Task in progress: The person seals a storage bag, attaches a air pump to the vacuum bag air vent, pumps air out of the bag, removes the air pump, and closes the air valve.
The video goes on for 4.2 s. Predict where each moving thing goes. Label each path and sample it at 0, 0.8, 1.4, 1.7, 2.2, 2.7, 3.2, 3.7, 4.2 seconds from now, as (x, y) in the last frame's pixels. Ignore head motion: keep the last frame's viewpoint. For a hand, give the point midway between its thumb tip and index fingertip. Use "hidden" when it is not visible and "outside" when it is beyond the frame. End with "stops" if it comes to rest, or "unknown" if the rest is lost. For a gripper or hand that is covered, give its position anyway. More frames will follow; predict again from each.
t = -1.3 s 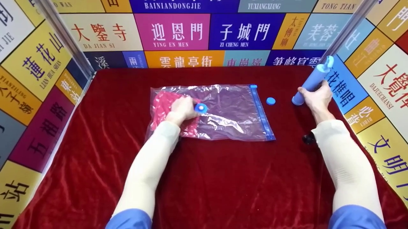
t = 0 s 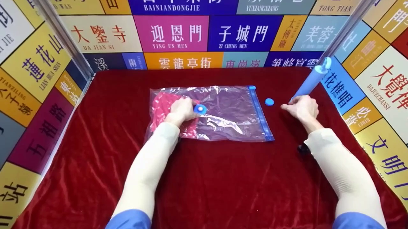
small round blue valve cap: (270, 102) (270, 102) (268, 102) (269, 102) (268, 101) (255, 97) (233, 99) (216, 103) (208, 104)
right hand: (288, 102) (273, 98) (271, 99) (270, 99) (270, 97) (256, 94) (235, 95) (218, 99) (209, 102)

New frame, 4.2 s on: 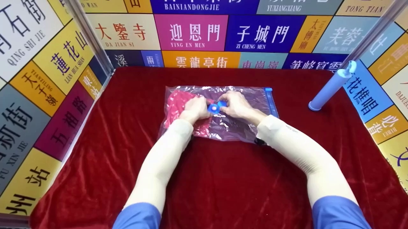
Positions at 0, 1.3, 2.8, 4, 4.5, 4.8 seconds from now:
small round blue valve cap: (222, 104) (214, 108) stops
right hand: (223, 102) (215, 105) stops

